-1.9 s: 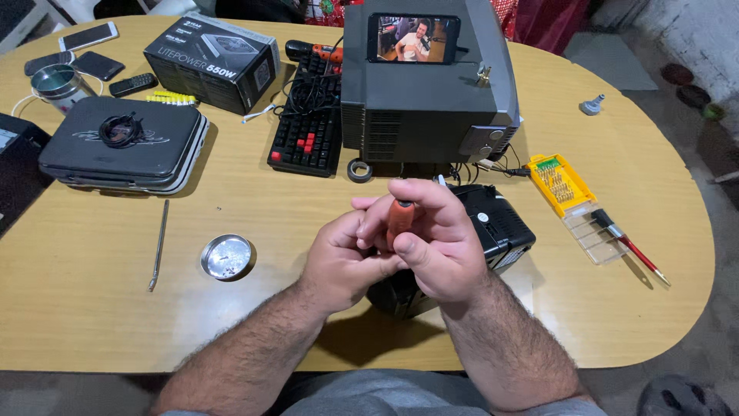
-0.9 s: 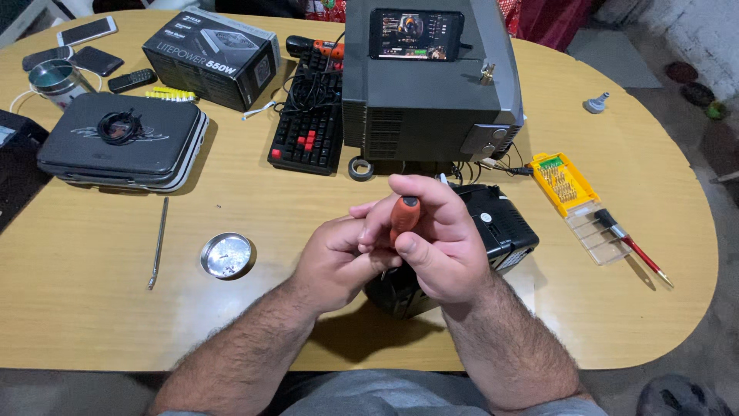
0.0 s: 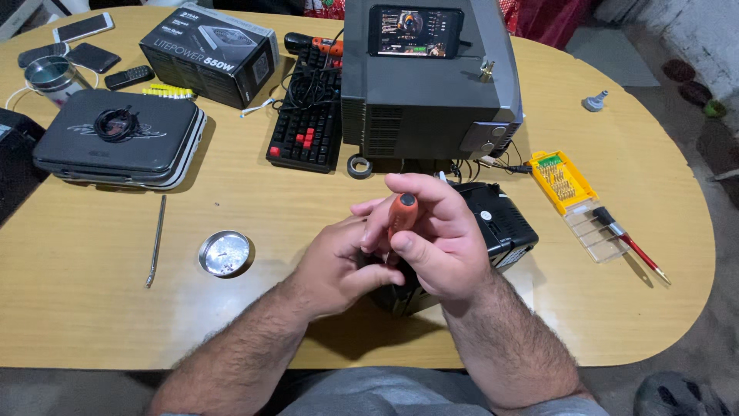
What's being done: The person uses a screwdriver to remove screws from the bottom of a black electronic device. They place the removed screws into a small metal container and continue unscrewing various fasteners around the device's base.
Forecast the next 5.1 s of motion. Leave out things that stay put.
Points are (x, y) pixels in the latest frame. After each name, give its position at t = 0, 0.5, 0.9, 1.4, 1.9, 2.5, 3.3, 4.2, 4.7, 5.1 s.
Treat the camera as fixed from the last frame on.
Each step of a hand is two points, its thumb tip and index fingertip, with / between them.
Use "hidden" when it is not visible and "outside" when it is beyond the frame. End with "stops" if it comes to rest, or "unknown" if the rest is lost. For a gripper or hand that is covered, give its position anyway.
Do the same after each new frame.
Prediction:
long screwdriver with orange handle: (401, 220) (396, 220) (397, 221) (400, 222) (392, 226) (397, 227) (397, 222) (405, 230) (435, 221) (541, 230)
black portable radio: (485, 236) (485, 236) (483, 236) (485, 237) (484, 236) (484, 237) (485, 238) (487, 238) (413, 262) (443, 248)
left hand: (405, 275)/(388, 266) (402, 273)/(388, 261) (398, 269)/(387, 263) (403, 272)/(387, 265) (394, 269)/(382, 268) (399, 270)/(390, 264) (396, 269)/(383, 260) (389, 278)/(379, 257) (391, 302)/(378, 255) (417, 325)/(378, 221)
right hand: (396, 240)/(390, 177) (392, 239)/(383, 176) (390, 243)/(383, 178) (392, 249)/(388, 178) (386, 254)/(382, 180) (379, 253)/(376, 190) (380, 244)/(369, 197) (386, 244)/(377, 192) (421, 234)/(417, 168) (572, 224)/(572, 177)

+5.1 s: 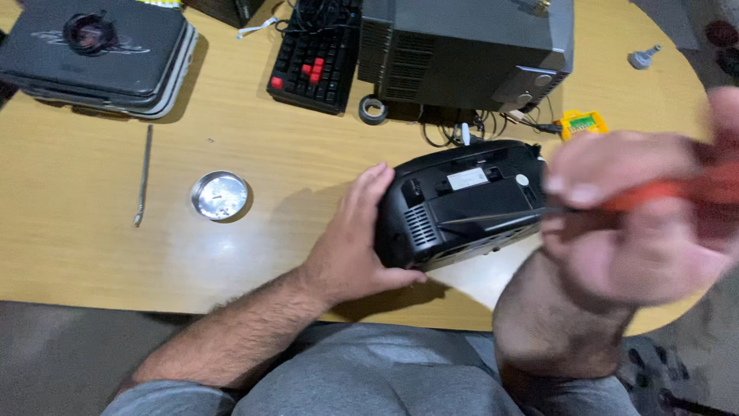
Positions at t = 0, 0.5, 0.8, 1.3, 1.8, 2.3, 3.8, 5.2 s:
long screwdriver with orange handle: (612, 202) outside (719, 235) (636, 255) (593, 256) (574, 249) (617, 264) hidden
black portable radio: (462, 208) (407, 212) (387, 208) (405, 205) (388, 183) (367, 175) (363, 175) (386, 180)
left hand: (427, 288)/(393, 172) (345, 247)/(353, 150) (301, 211)/(324, 146) (337, 209)/(327, 150) (457, 291)/(481, 235) (465, 286)/(469, 231) (465, 295)/(489, 238) (520, 289)/(506, 291)
right hand: (660, 200)/(671, 139) outside outside (613, 269)/(679, 192) (534, 272)/(674, 209) (597, 271)/(604, 231) (645, 274)/(626, 270) (640, 286)/(604, 300)

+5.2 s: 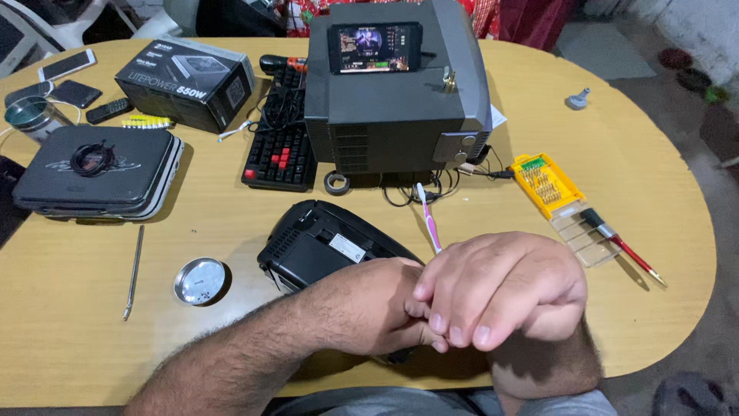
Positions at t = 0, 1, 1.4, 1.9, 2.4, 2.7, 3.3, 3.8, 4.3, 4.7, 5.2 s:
long screwdriver with orange handle: hidden (462, 318) (462, 323) (467, 327) (472, 331) (475, 334) (453, 334) (446, 339) (454, 339) (440, 334) (459, 331)
left hand: (450, 340)/(447, 344) (459, 352)/(439, 333) (457, 358)/(443, 328) (453, 340)/(435, 334) (450, 357)/(449, 347) (454, 355)/(443, 346) (453, 367)/(436, 337) (443, 356)/(444, 352) (448, 366)/(427, 349) (444, 353)/(444, 349) (447, 371)/(432, 337)
right hand: (507, 326)/(479, 344) (509, 366)/(471, 344) (507, 342)/(486, 332) (512, 386)/(467, 355) (498, 360)/(489, 354) (518, 379)/(477, 361) (507, 369)/(479, 347) (496, 374)/(501, 366) (500, 381)/(482, 361) (506, 358)/(476, 351) (489, 373)/(476, 357)

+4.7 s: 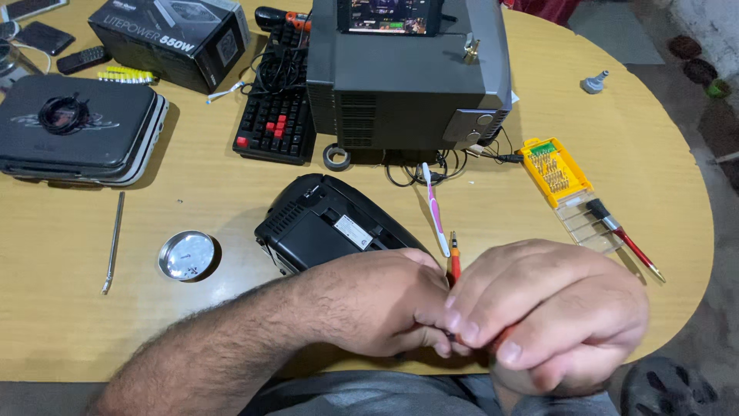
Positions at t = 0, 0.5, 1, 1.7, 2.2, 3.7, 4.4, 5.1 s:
long screwdriver with orange handle: (464, 340) (485, 337) (488, 338) (493, 341) (494, 340) (494, 345) (494, 349) (498, 341)
left hand: (457, 352)/(455, 346) (462, 373)/(442, 332) (469, 373)/(449, 332) (464, 371)/(450, 339) (465, 374)/(457, 339) (462, 360)/(449, 344) (459, 366)/(449, 356) (455, 353)/(447, 356)
right hand: (542, 373)/(506, 361) (518, 385)/(505, 367) (537, 395)/(491, 360) (519, 384)/(493, 363) (515, 392)/(493, 369) (512, 405)/(486, 384) (509, 403)/(488, 387) (508, 388)/(491, 373)

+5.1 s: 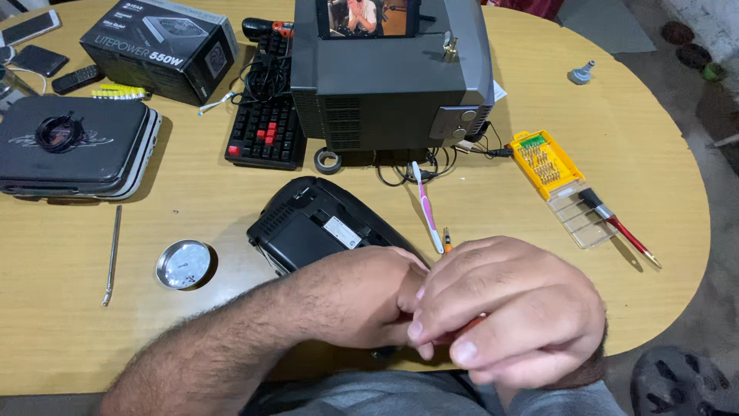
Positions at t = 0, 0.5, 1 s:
long screwdriver with orange handle: (469, 327) (493, 322) (513, 319)
left hand: (440, 345)/(433, 348) (443, 368)/(433, 338) (422, 317)/(442, 275)
right hand: (480, 372)/(462, 358) (464, 383)/(445, 356) (534, 343)/(504, 304)

